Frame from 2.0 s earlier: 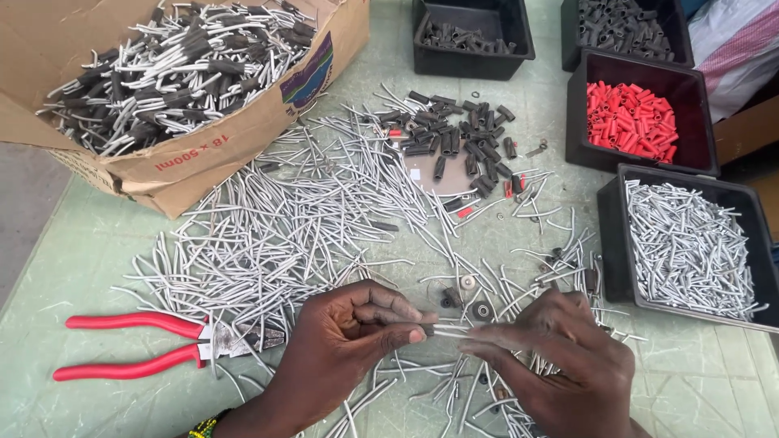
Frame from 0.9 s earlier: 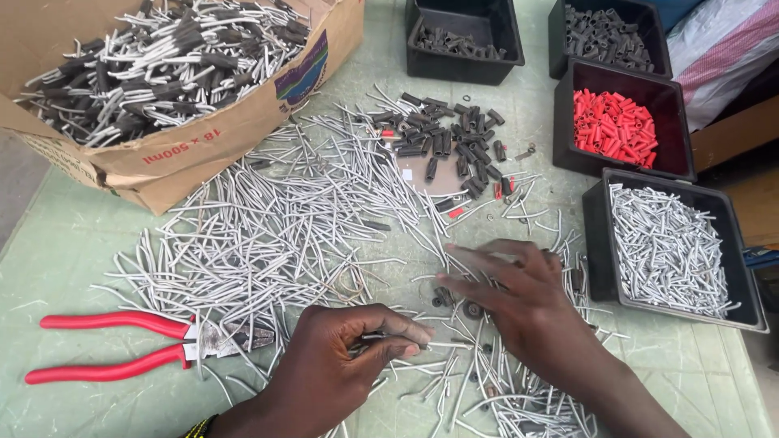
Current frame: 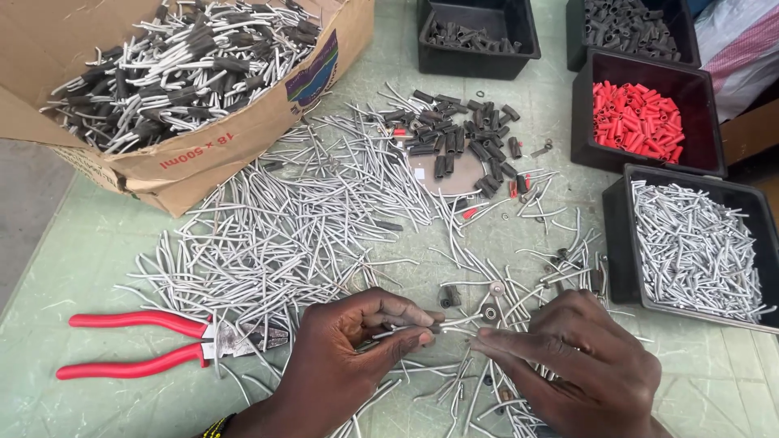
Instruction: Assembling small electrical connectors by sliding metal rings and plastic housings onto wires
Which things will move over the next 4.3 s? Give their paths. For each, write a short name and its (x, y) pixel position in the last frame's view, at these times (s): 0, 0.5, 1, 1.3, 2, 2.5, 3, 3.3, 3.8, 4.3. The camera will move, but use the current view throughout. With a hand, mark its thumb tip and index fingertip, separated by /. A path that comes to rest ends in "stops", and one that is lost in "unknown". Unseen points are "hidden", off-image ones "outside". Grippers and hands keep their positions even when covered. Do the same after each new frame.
black plastic sleeve with white wires: (433, 327) (434, 331) (435, 336) (443, 339) (426, 327) (446, 323) (445, 325) (446, 323) (356, 239) hidden
left hand: (430, 337)/(426, 325) (433, 341)/(432, 331) (432, 341)/(436, 329) (437, 348)/(444, 332) (407, 341)/(441, 314) (387, 341)/(452, 310) (430, 339)/(451, 314) (423, 335)/(439, 321) (371, 259)/(373, 232) (325, 197)/(372, 174)
right hand: (474, 344)/(485, 329) (481, 344)/(474, 340) (462, 349)/(462, 345) (463, 349)/(468, 339) (455, 347)/(448, 331) (466, 332)/(466, 316) (467, 336)/(463, 320) (468, 335)/(463, 317) (487, 333)/(473, 295) (533, 378)/(525, 293)

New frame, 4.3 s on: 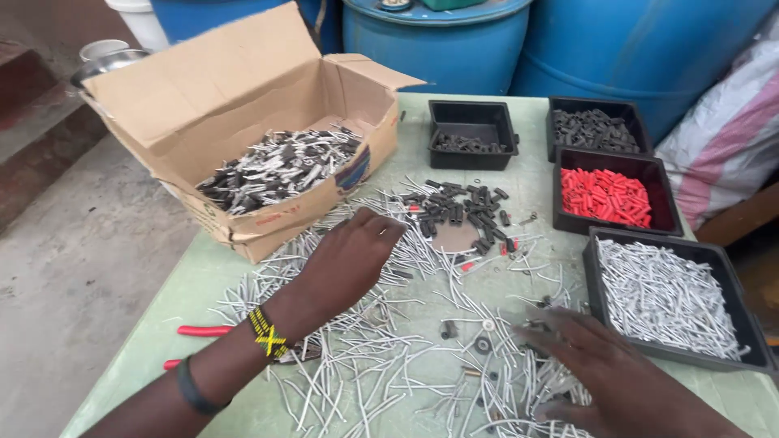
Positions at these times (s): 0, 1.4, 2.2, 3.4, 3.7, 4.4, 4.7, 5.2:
black plastic sleeve: hidden (437, 318) (439, 329) (451, 347) (448, 339) (445, 342) (445, 337) (447, 353)
bunch of short white wires: hidden (513, 339) (500, 349) (484, 354) (485, 344) (481, 353) (481, 347) (481, 364)
left hand: (363, 250)/(395, 235) (432, 322)/(435, 308) (432, 334)/(429, 320) (461, 358)/(467, 346) (452, 340)/(464, 338) (457, 354)/(465, 354) (450, 343)/(463, 338) (460, 363)/(461, 358)
right hand: (539, 417)/(519, 330) (504, 352)/(504, 335) (491, 359)/(477, 349) (484, 365)/(481, 359) (494, 357)/(498, 352) (483, 364)/(477, 356) (488, 357)/(487, 350) (471, 375)/(481, 369)

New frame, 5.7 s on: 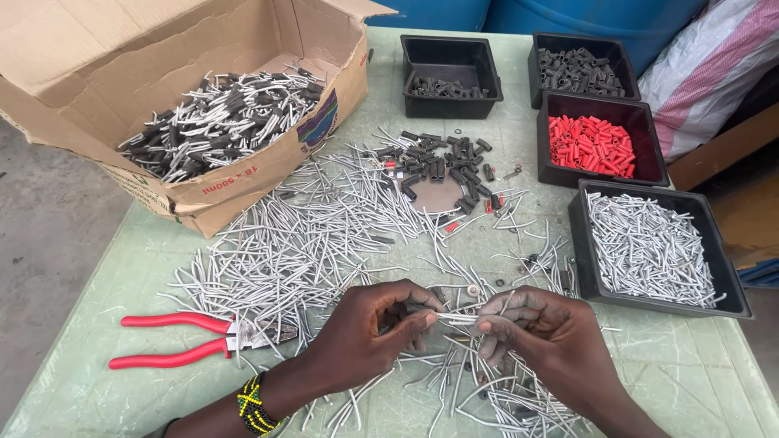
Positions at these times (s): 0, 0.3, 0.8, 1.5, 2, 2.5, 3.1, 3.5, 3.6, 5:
black plastic sleeve: (424, 311) (428, 314) (433, 318) (426, 313) (431, 317) (444, 332) (427, 312) stops
bunch of short white wires: (456, 318) (455, 320) (458, 324) (455, 321) (457, 321) (456, 333) (449, 315) (442, 310) (441, 307) (448, 310)
left hand: (435, 317)/(439, 316) (435, 318)/(444, 314) (440, 324)/(455, 314) (433, 316)/(447, 310) (437, 320)/(452, 311) (445, 338)/(461, 330) (434, 316)/(445, 310) (436, 317)/(441, 304) (433, 315)/(440, 301) (438, 320)/(442, 306)
right hand: (484, 324)/(483, 319) (479, 327)/(474, 319) (484, 321)/(479, 323) (484, 322)/(486, 329) (486, 326)/(484, 334) (473, 340)/(474, 343) (484, 325)/(468, 314) (505, 308)/(477, 290) (518, 305)/(488, 279) (484, 327)/(472, 303)

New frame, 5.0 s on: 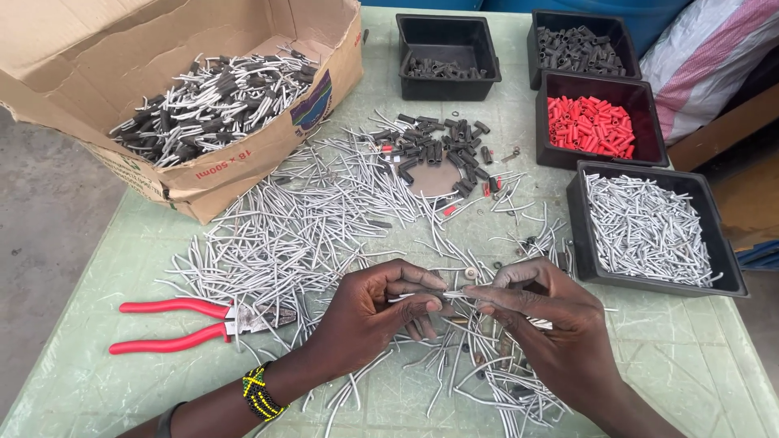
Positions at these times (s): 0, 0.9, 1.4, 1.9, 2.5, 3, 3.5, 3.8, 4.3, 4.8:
black plastic sleeve: (431, 294) (435, 300) (436, 301) (442, 310) (437, 311) (255, 88) hidden hidden hidden hidden
bunch of short white wires: (448, 294) (439, 300) (438, 301) (450, 312) (447, 312) (266, 86) hidden hidden hidden hidden
left hand: (438, 304)/(442, 291) (440, 310)/(445, 294) (438, 310)/(444, 294) (440, 314)/(457, 309) (435, 316)/(447, 303) (265, 97)/(266, 84) (264, 97)/(281, 83) (375, 154)/(377, 161) (432, 170)/(426, 144) (421, 154)/(419, 137)
right hand: (484, 310)/(472, 287) (467, 316)/(467, 295) (461, 322)/(465, 294) (458, 332)/(465, 306) (462, 328)/(460, 314) (455, 350)/(444, 337) (471, 340)/(467, 290) (493, 329)/(486, 285) (495, 308)/(487, 299) (498, 302)/(490, 286)

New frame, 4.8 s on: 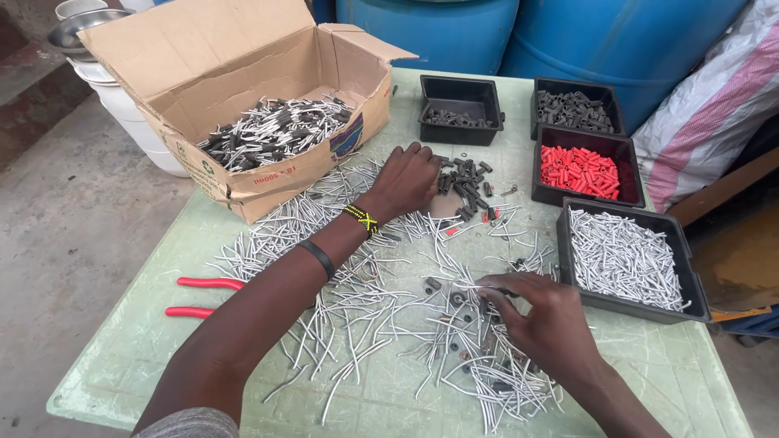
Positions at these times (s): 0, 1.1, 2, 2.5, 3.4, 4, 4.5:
black plastic sleeve: hidden (419, 251) (430, 257) (434, 263) (441, 276) (423, 261) (423, 263)
bunch of short white wires: (466, 285) (455, 266) (447, 256) (449, 262) (447, 274) (445, 264) (447, 265)
left hand: (433, 182)/(432, 168) (409, 247)/(426, 247) (420, 260)/(430, 251) (424, 263)/(433, 259) (434, 278)/(443, 271) (420, 254)/(432, 248) (427, 261)/(440, 257)
right hand: (484, 298)/(478, 285) (482, 277)/(482, 270) (481, 276)/(475, 256) (474, 277)/(472, 271) (462, 290)/(469, 267) (486, 275)/(490, 263) (483, 274)/(480, 266)

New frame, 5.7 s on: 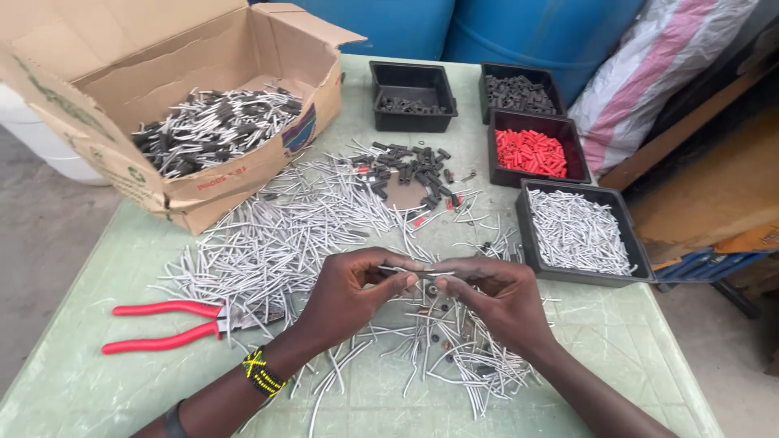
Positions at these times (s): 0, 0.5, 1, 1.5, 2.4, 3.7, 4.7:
black plastic sleeve: hidden hidden hidden hidden (402, 219) (422, 266) (422, 270)
bunch of short white wires: hidden hidden hidden hidden (448, 251) (438, 257) (428, 275)
left hand: (415, 281)/(419, 264) (409, 286)/(414, 276) (418, 293)/(418, 278) (235, 132)/(242, 120) (400, 233)/(406, 222) (419, 273)/(426, 262) (418, 274)/(423, 268)
right hand: (439, 285)/(436, 269) (431, 301)/(431, 274) (431, 296)/(430, 273) (427, 338)/(408, 283) (466, 266)/(458, 258) (440, 273)/(441, 265) (438, 269)/(435, 261)

